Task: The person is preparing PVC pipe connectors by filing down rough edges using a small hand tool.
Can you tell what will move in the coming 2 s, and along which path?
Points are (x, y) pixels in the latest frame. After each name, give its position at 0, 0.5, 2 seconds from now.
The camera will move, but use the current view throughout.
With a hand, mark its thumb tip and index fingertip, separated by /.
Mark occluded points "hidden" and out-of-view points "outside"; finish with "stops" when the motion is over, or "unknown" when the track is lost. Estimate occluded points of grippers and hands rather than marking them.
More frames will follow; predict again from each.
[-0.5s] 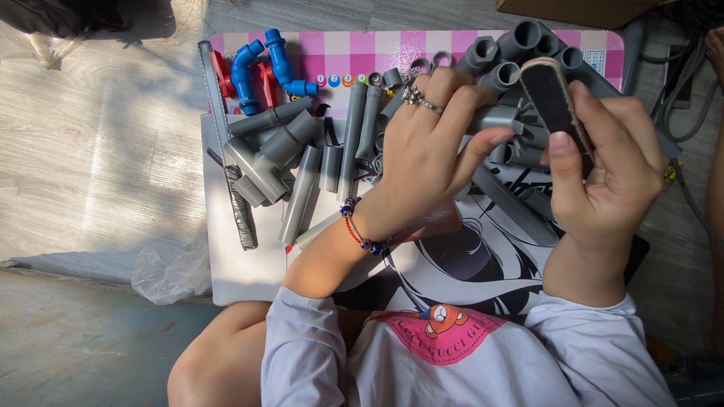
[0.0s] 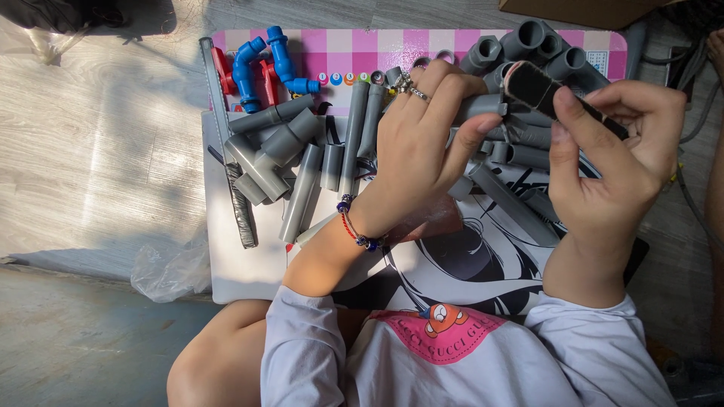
black sanding file: (562, 102) (577, 77) (547, 112)
right hand: (561, 119)/(554, 96) (573, 100)/(569, 69) (538, 122)/(546, 95)

